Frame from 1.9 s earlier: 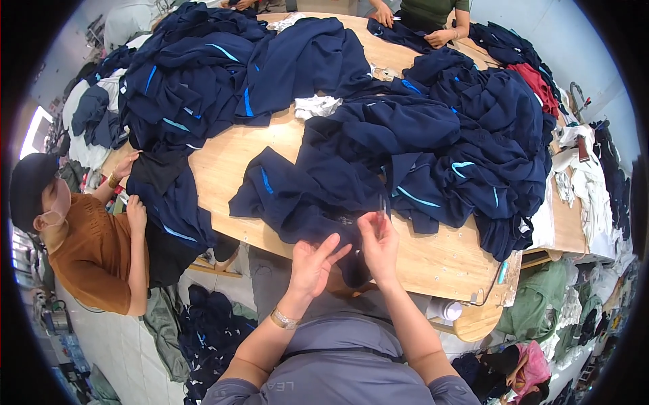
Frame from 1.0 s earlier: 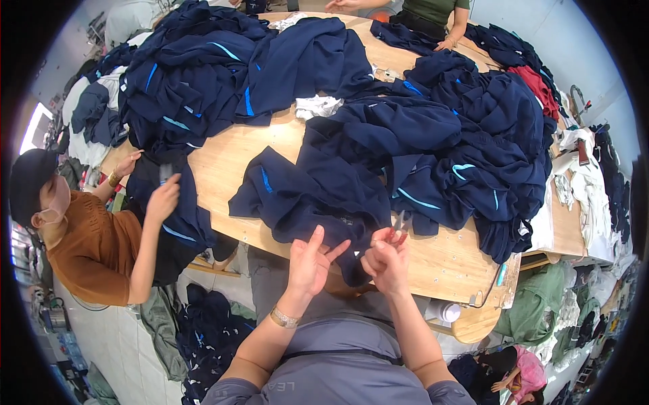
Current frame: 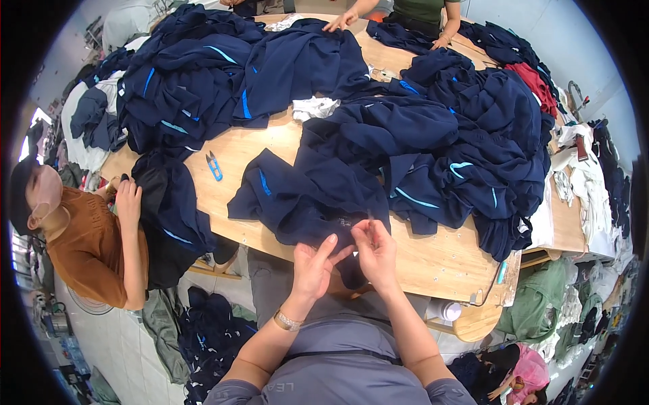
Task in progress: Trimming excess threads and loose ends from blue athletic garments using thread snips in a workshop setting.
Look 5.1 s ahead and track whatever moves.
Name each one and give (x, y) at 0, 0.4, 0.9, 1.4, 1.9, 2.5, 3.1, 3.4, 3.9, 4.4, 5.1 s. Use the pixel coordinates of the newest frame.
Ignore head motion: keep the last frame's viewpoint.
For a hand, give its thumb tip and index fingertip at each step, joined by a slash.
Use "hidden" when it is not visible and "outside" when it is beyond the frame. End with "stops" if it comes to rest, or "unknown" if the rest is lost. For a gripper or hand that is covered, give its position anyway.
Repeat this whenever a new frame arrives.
red-handled thread snips: (370, 222) (353, 227) (368, 209) (359, 216) (362, 220) (366, 243) (375, 228) (401, 237) (475, 239) (449, 218) (524, 202)
navy athletic garment with blue stripes: (313, 205) (314, 204) (314, 204) (311, 203) (310, 193) (312, 191) (316, 196) (316, 197) (324, 199) (334, 205) (336, 213)
left hand: (331, 235)/(334, 229) (333, 236)/(336, 229) (337, 241)/(340, 234) (313, 242)/(316, 243) (334, 227)/(336, 221) (343, 228)/(349, 225) (345, 232)/(348, 234) (339, 230)/(340, 226) (340, 234)/(341, 230) (322, 231)/(329, 236) (325, 225)/(331, 225)
right hand: (355, 231)/(357, 229) (347, 232)/(347, 228) (360, 218)/(357, 227) (351, 226)/(353, 228) (358, 210)/(362, 205) (363, 239)/(364, 237) (368, 238)/(368, 241) (385, 249)/(379, 243) (457, 243)/(450, 238) (437, 222)/(432, 216) (520, 193)/(518, 191)

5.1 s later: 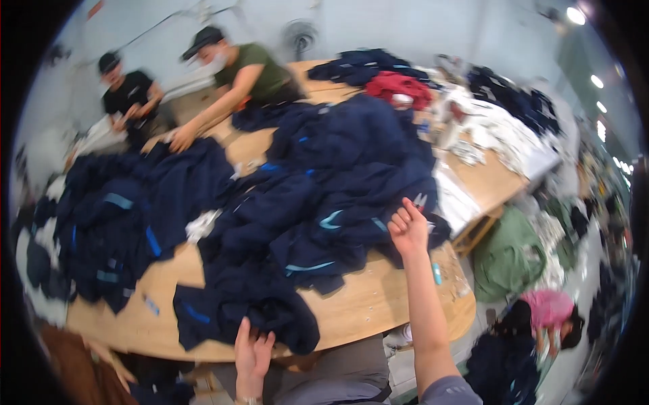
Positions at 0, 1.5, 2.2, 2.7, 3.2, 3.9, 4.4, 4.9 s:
red-handled thread snips: (417, 206) (286, 304) (279, 323) (289, 315) (277, 334) (277, 328) (286, 310) (287, 331)
navy athletic garment with blue stripes: (248, 307) (232, 302) (225, 302) (229, 303) (228, 306) (229, 306) (228, 304) (234, 305)
left hand: (244, 320)/(251, 318) (280, 328)/(269, 316) (272, 329)/(275, 320) (249, 328)/(256, 318) (251, 333)/(255, 324) (252, 331)/(258, 323) (244, 331)/(255, 335) (247, 320)/(266, 323)
right hand: (409, 201)/(405, 200) (277, 310)/(278, 312) (273, 326)/(277, 328) (287, 324)/(298, 325) (274, 341)/(291, 334) (275, 335)/(290, 329) (280, 320)/(293, 312) (283, 335)/(280, 326)

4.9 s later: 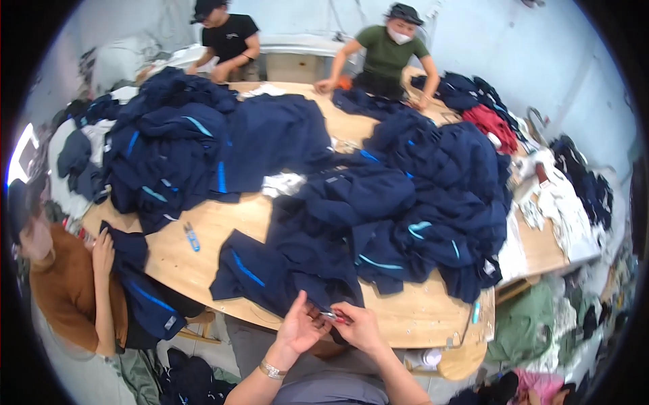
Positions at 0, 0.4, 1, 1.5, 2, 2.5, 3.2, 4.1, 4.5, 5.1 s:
red-handled thread snips: (338, 317) (344, 315) (321, 304) (304, 316) (336, 315) (335, 322) (438, 285) (343, 301) (347, 295) (332, 303)
navy athletic garment with blue stripes: (293, 273) (297, 268) (307, 259) (300, 272) (300, 274) (302, 275) (292, 276) (294, 271) (291, 270) (298, 273)
left hand: (301, 293)/(318, 302) (307, 293)/(315, 296) (294, 284)/(311, 296) (262, 285)/(246, 270) (238, 264)/(248, 266) (285, 295)/(310, 309) (306, 279)/(311, 280) (318, 289)/(317, 288) (319, 292)/(318, 287) (317, 318)/(329, 317)
right hand: (332, 319)/(333, 310) (335, 318)/(338, 309) (313, 313)/(318, 306) (301, 324)/(311, 319) (331, 316)/(333, 308) (336, 323)/(336, 314) (442, 286)/(424, 293) (337, 309)/(355, 309) (339, 305)/(354, 304) (321, 311)/(329, 305)

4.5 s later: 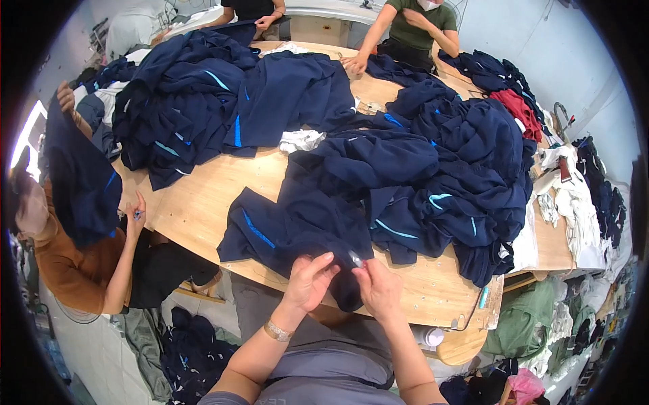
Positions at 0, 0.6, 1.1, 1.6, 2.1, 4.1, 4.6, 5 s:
red-handled thread snips: (358, 261) (341, 269) (345, 289) (369, 276) (370, 269) (428, 268) (406, 247) (400, 234)
navy athletic garment with blue stripes: (301, 231) (308, 235) (305, 235) (303, 241) (308, 239) (319, 250) (321, 253) (309, 249)
left hand: (329, 256)/(328, 250) (325, 283)/(336, 284) (311, 265)/(312, 261) (320, 268)/(319, 256) (325, 265)/(319, 248) (260, 251)/(273, 243) (280, 272)/(253, 255) (345, 257)/(335, 232)
right hand: (349, 272)/(364, 272) (329, 276)/(338, 271) (338, 291)/(341, 282) (352, 279)/(358, 268) (359, 276)/(362, 280) (404, 266)/(413, 267) (390, 252)/(398, 254) (364, 239)/(382, 245)

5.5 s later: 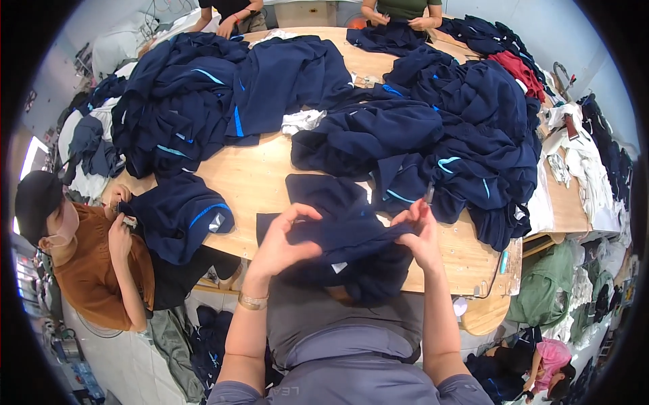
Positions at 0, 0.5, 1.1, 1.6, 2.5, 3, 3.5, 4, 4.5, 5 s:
red-handled thread snips: (425, 206) (403, 225) (380, 233) (423, 229) (374, 242) (368, 245) (372, 245) (410, 221) (395, 224) (407, 214)
left hand: (326, 249)/(318, 221) (351, 245)/(343, 226) (359, 263)/(347, 243) (354, 249)/(343, 238) (357, 244)/(348, 237) (358, 250)/(350, 239) (359, 256)/(353, 240) (358, 254)/(352, 231) (348, 250)/(345, 231) (349, 242)/(339, 226)
right hand: (394, 236)/(412, 216) (383, 245)/(394, 233) (359, 244)/(377, 239) (388, 254)/(410, 249) (368, 253)/(385, 249) (361, 255)/(383, 249) (365, 256)/(385, 249) (381, 233)/(403, 230) (371, 238)/(387, 227) (367, 228)/(389, 225)

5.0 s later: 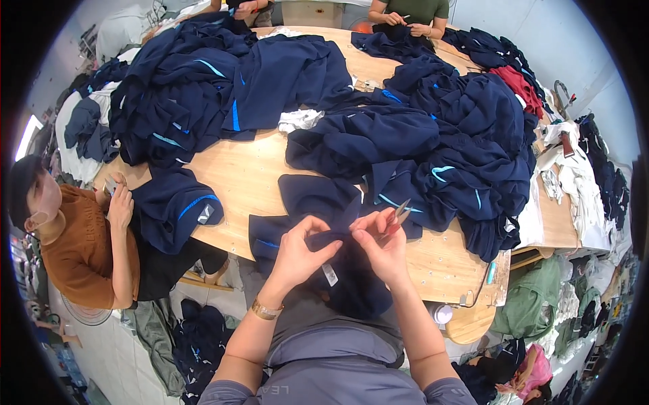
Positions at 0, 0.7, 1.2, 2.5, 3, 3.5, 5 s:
red-handled thread snips: (396, 220) (401, 231) (366, 243) (363, 245) (392, 234) (405, 212) (384, 235)
left hand: (336, 245)/(328, 228) (339, 244)/(336, 240) (338, 245)/(336, 240) (342, 248)/(340, 244) (352, 256)/(340, 234) (342, 244)/(338, 230) (359, 264)/(338, 230)
right hand: (356, 232)/(378, 230) (384, 246)/(390, 246) (356, 252)/(380, 249) (354, 253)/(376, 250) (372, 231)/(378, 226) (397, 206)/(402, 207) (361, 238)/(360, 237)

